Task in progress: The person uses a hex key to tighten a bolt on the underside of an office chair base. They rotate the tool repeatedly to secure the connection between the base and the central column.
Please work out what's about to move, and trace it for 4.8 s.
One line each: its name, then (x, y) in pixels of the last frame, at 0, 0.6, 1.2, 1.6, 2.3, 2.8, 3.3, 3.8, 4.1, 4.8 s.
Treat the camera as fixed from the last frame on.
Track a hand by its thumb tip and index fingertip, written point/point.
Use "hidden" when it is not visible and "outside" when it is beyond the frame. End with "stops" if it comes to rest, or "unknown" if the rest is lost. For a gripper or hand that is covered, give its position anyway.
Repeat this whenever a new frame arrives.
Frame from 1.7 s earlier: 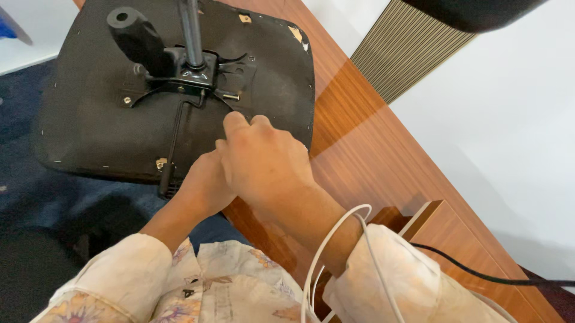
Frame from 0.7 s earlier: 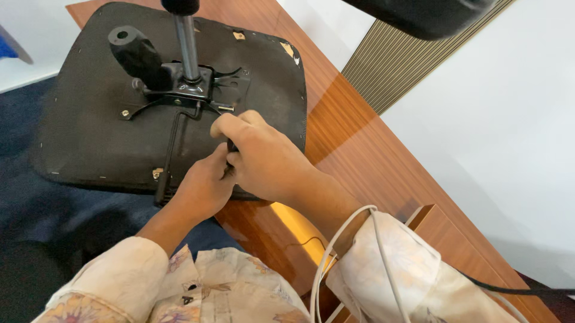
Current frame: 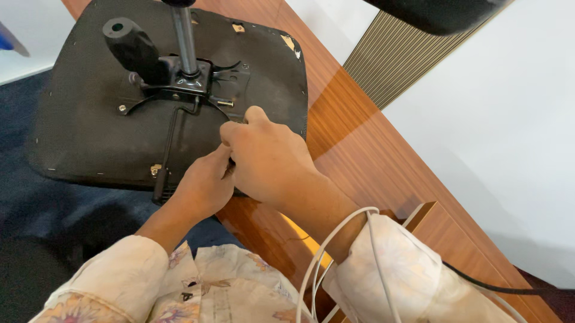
black-handled screwdriver: (231, 162) (228, 167) (249, 150) (239, 160) (248, 140) (259, 147) (237, 160) (241, 142) hidden hidden
left hand: (236, 167)/(238, 153) (235, 167)/(239, 148) (245, 169)/(240, 150) (241, 172)/(239, 163) (245, 170)/(241, 149) (241, 171)/(240, 155) (231, 173)/(233, 166) (211, 179)/(217, 174) (215, 183)/(216, 172) (213, 178)/(212, 166)
right hand: (241, 167)/(235, 149) (237, 170)/(235, 145) (254, 161)/(256, 136) (236, 151)/(254, 135) (247, 143)/(247, 117) (266, 153)/(266, 124) (234, 168)/(227, 142) (240, 154)/(233, 131) (234, 154)/(235, 138) (216, 143)/(237, 134)

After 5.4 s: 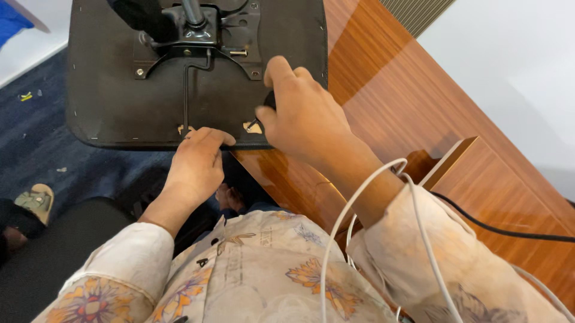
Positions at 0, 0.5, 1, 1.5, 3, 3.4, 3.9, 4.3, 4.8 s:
black-handled screwdriver: (268, 102) (263, 94) (257, 103) (251, 113) (261, 76) (248, 38) (254, 58) (245, 71) (154, 105)
black office chair: (193, 52) (193, 52) (193, 52) (178, 47) (170, 35) (175, 32) (175, 32) (175, 26) (175, 26)
left hand: (217, 153)/(230, 142) (209, 162)/(229, 138) (205, 160)/(223, 139) (192, 151)/(212, 131) (148, 148)/(148, 116) (163, 148)/(150, 111) (160, 143)/(148, 115) (177, 135)/(153, 97) (183, 111)/(185, 108)
right hand: (261, 112)/(274, 84) (250, 96)/(274, 78) (222, 97)/(238, 68) (250, 128)/(255, 99) (270, 78)/(282, 64) (251, 43)/(257, 25) (267, 68)/(270, 49) (238, 70)/(248, 48) (216, 81)/(201, 68)

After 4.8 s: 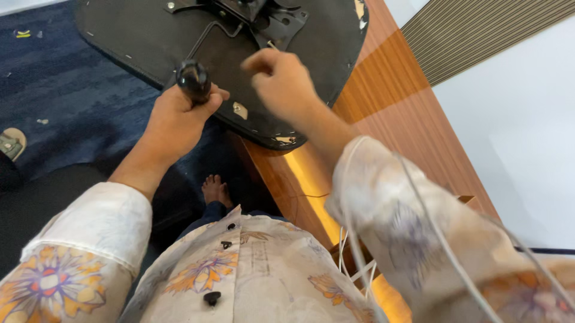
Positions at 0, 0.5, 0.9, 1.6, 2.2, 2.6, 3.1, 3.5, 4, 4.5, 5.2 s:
black-handled screwdriver: (194, 84) (183, 73) (165, 73) (180, 61) (192, 65) (198, 66) (196, 67) (199, 71) (209, 86) (220, 92) (224, 94)
silver bolt: (272, 45) (273, 42) (273, 41) (284, 90) (296, 141) (311, 143) (309, 143) hidden hidden hidden hidden
left hand: (220, 98)/(221, 95) (220, 93)/(223, 95) (212, 94)/(212, 95) (211, 92)/(210, 93) (215, 96)/(213, 100) (219, 99)/(217, 102) (221, 98)/(219, 103) (220, 101)/(218, 103) (218, 112)/(213, 111) (224, 112)/(214, 111) (229, 113)/(215, 108)
right hand: (258, 79)/(246, 63) (279, 78)/(270, 38) (279, 74)/(274, 60) (287, 112)/(284, 96) (289, 140)/(289, 136) (300, 136)/(302, 131) (295, 140)/(296, 135) (290, 135)/(295, 141) (291, 133)/(298, 142) (286, 133)/(298, 149) (291, 140)/(295, 143)

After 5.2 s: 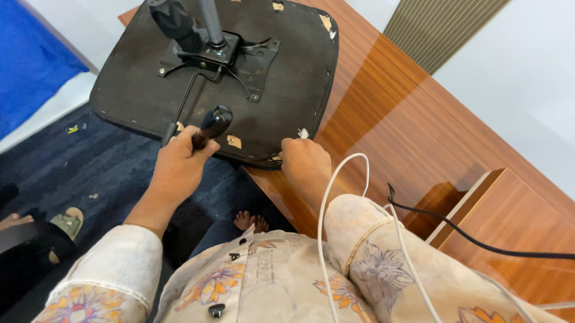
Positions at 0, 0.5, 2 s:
black-handled screwdriver: (209, 128) (208, 121) (243, 140)
left hand: (216, 143)/(205, 142) (212, 140)/(207, 138) (232, 155)/(232, 150)

